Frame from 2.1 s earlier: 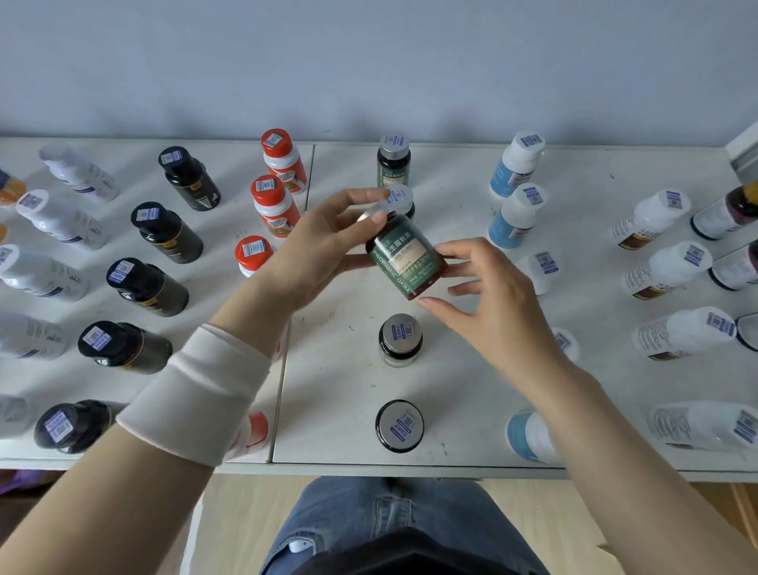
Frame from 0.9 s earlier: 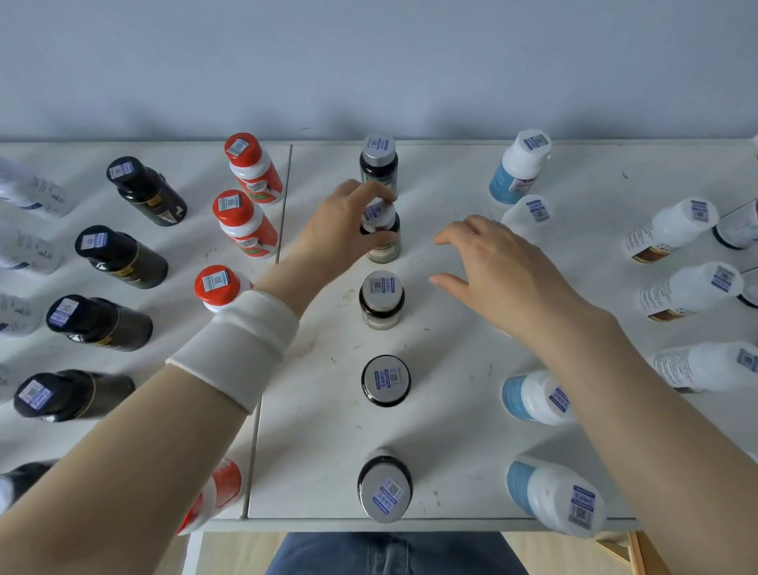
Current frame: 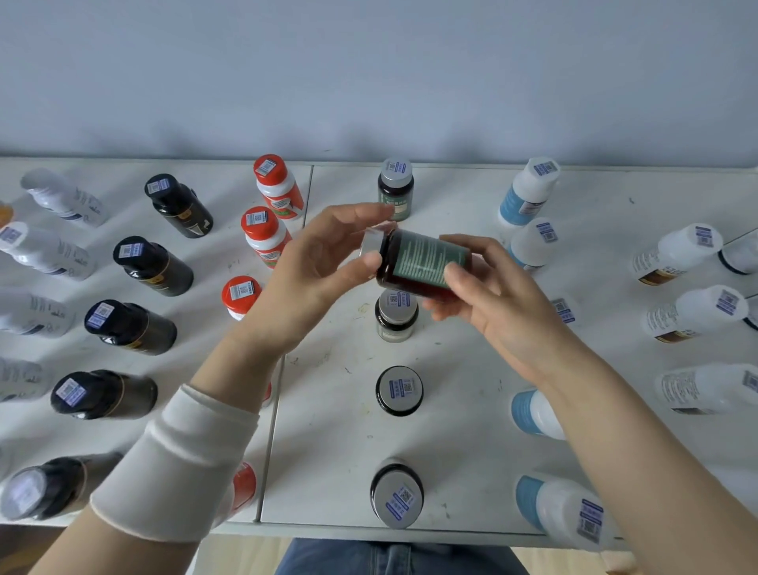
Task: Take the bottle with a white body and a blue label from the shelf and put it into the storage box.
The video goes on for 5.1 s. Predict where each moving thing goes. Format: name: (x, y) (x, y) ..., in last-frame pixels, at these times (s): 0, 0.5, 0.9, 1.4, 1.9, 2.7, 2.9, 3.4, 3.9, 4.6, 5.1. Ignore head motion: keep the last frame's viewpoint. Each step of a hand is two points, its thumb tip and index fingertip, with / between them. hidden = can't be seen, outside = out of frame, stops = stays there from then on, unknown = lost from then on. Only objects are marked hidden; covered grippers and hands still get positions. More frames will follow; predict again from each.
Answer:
green-label bottle with silver cap: (417, 260) (416, 256) (414, 257) (404, 238) (397, 252) (394, 259) stops
green-label bottle with silver cap: (396, 188) (396, 188) (396, 188) (396, 188) (396, 188) (413, 188) (398, 224) (379, 259) (240, 439) outside outside
left hand: (389, 251)/(388, 214) (377, 245)/(389, 209) (375, 216)/(396, 217) (405, 232)/(420, 191) (406, 261)/(417, 225) (382, 189)/(378, 164) (381, 212)/(378, 193) (344, 255)/(348, 202) (209, 523)/(189, 391) unknown
right hand: (441, 271)/(437, 246) (439, 302)/(462, 255) (402, 303)/(446, 244) (457, 270)/(463, 219) (447, 251)/(450, 209) (441, 191)/(441, 182) (427, 257)/(440, 197) (397, 311)/(428, 235) (288, 473)/(312, 421) outside outside

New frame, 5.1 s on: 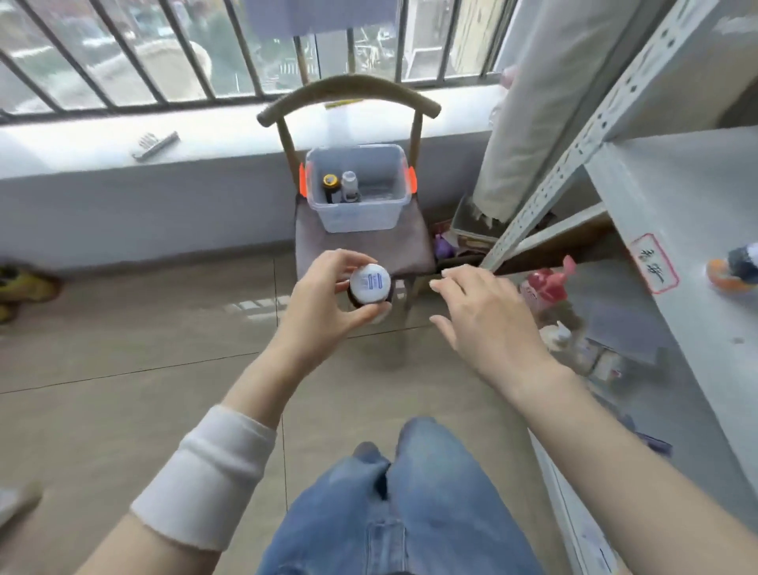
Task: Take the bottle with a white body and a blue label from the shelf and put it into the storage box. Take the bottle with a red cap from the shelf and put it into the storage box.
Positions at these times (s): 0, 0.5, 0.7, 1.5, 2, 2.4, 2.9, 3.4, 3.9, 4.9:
green-label bottle with silver cap: (370, 287) (373, 156) (374, 141) (370, 179) (371, 182) (371, 182) (371, 182) hidden hidden hidden
left hand: (387, 303)/(373, 267) (381, 169)/(371, 148) (382, 151)/(375, 132) (367, 195)/(367, 178) (374, 170)/(371, 156) (441, 198)/(441, 186) (710, 483)/(731, 451) outside outside outside
right hand: (440, 334)/(446, 300) (422, 212)/(423, 187) (417, 182)/(416, 158) (388, 191)/(388, 176) (416, 176)/(421, 163) (490, 225)/(509, 213) outside outside outside outside

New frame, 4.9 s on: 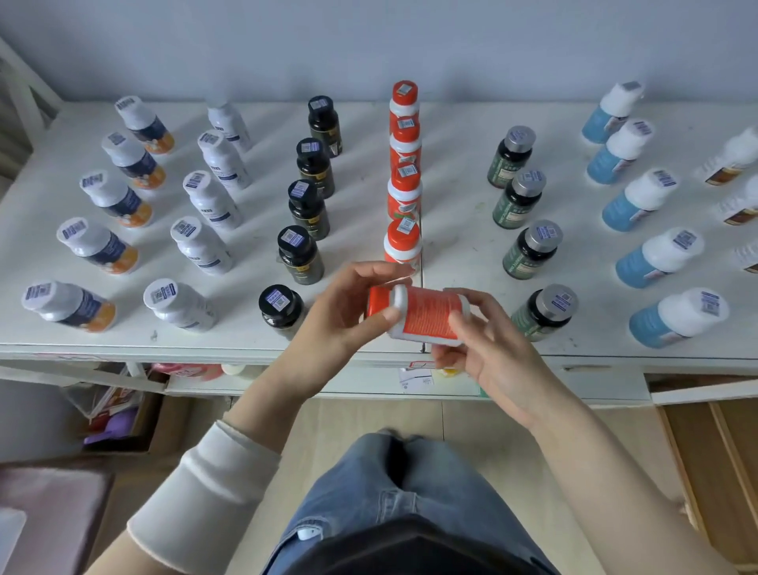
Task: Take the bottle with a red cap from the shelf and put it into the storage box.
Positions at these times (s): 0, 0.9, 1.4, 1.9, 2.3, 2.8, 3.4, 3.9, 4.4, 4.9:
white bottle with red cap: (417, 314) (410, 299) (402, 312) stops
white bottle with red cap: (403, 241) (403, 241) (403, 241) (403, 241) (405, 244) (428, 208) (418, 205) (412, 210) (400, 239) (397, 238)
left hand: (403, 310)/(401, 277) (399, 279)/(401, 254) (411, 317)/(423, 288) (409, 286)/(407, 250) (414, 249)/(407, 206) (406, 178)/(408, 186) (390, 187)/(393, 165) (382, 178)/(399, 170) (407, 244)/(421, 214) (409, 249)/(415, 211)
right hand: (440, 309)/(441, 299) (406, 348)/(444, 308) (450, 299)/(464, 263) (449, 278)/(460, 247) (446, 261)/(455, 234) (453, 218)/(449, 200) (430, 240)/(449, 197) (409, 244)/(440, 200) (449, 233)/(456, 198) (446, 224)/(453, 190)

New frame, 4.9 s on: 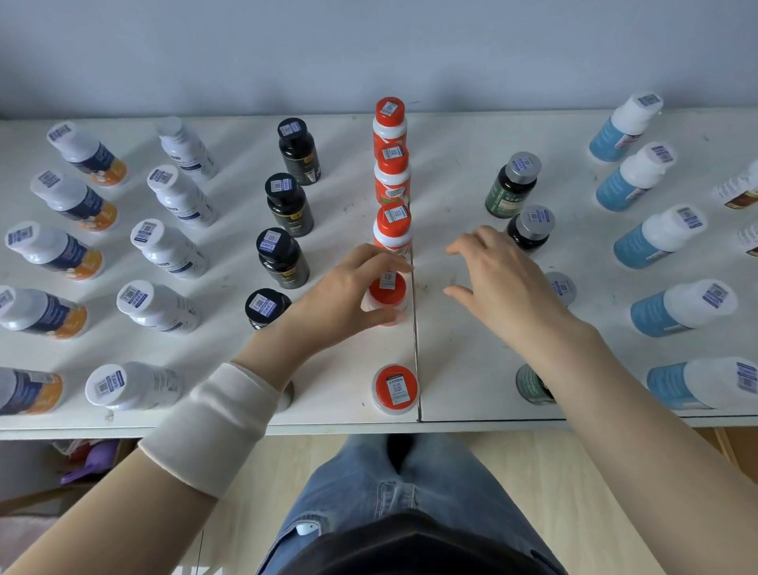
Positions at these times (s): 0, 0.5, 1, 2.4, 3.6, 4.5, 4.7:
white bottle with red cap: (392, 173) (392, 173) (392, 173) (392, 173) (414, 152) (409, 170) (411, 166)
left hand: (399, 309)/(406, 264) (400, 222)/(388, 193) (380, 197)/(382, 189) (401, 214)/(412, 175) (399, 142)/(393, 119) (388, 157)/(388, 139) (374, 150)/(395, 155)
right hand: (442, 281)/(450, 239) (435, 249)/(445, 220) (427, 248)/(436, 196) (433, 234)/(442, 195) (441, 140)/(430, 158) (439, 195)/(451, 150) (417, 171)/(446, 136)

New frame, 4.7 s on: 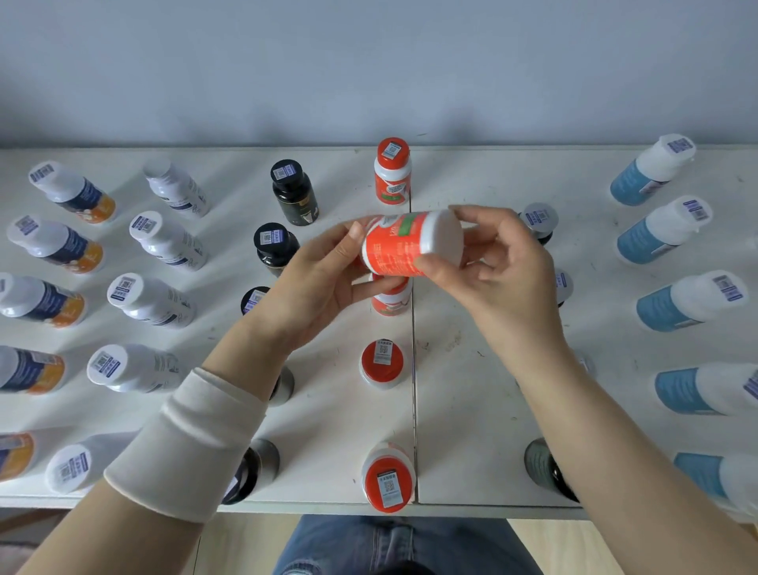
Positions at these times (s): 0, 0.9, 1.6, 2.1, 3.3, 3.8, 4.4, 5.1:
white bottle with red cap: (409, 243) (393, 217) (389, 230) stops
white bottle with red cap: (392, 170) (392, 170) (396, 167) (420, 180) (419, 204) (403, 131) (397, 170) (382, 181)
left hand: (368, 221)/(393, 218) (402, 211)/(420, 183) (407, 169)/(402, 137) (393, 158)/(391, 139) (394, 164)/(408, 148) (405, 120)/(423, 86) (402, 173)/(415, 144) (194, 320)/(204, 254)
right hand: (414, 257)/(449, 211) (442, 226)/(448, 191) (436, 208)/(442, 182) (437, 196)/(441, 171) (417, 257)/(465, 207) (442, 200)/(450, 158) (436, 201)/(441, 164) (297, 319)/(309, 260)

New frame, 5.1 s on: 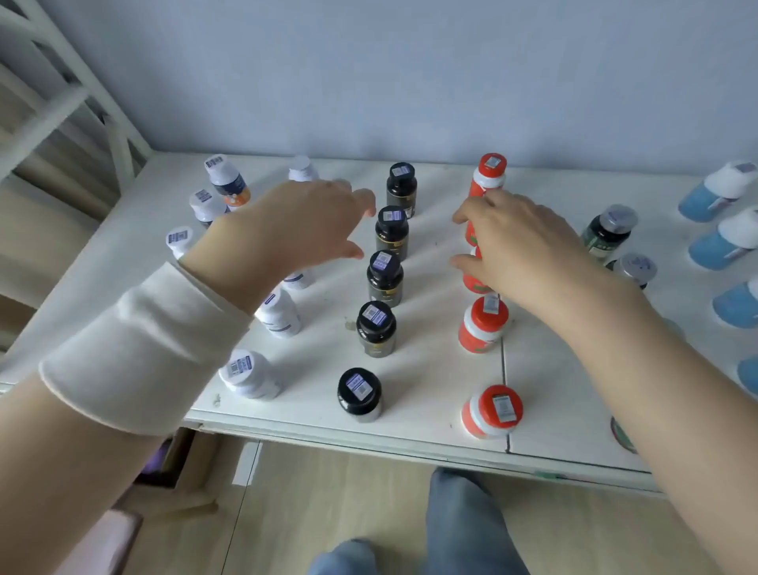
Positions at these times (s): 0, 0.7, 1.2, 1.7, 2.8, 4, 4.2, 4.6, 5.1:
black bottle with gold-trimmed label: (360, 395) (360, 395) (365, 407) (359, 427) (367, 398) (363, 387) stops
black bottle with gold-trimmed label: (377, 328) (377, 328) (377, 328) (377, 328) (377, 328) (382, 303) stops
left hand: (363, 248)/(371, 204) (349, 416)/(346, 361) (346, 415)/(343, 381) (319, 429)/(330, 397) (371, 398)/(384, 359) (359, 295)/(360, 268) (346, 288)/(359, 271) (351, 300)/(365, 269) (355, 293)/(373, 264)
right hand: (446, 250)/(456, 209) (392, 461)/(410, 420) (394, 405)/(392, 390) (376, 459)/(395, 405) (400, 431)/(423, 392) (419, 301)/(432, 286) (396, 310)/(407, 298) (404, 302)/(420, 283) (380, 330)/(419, 283)

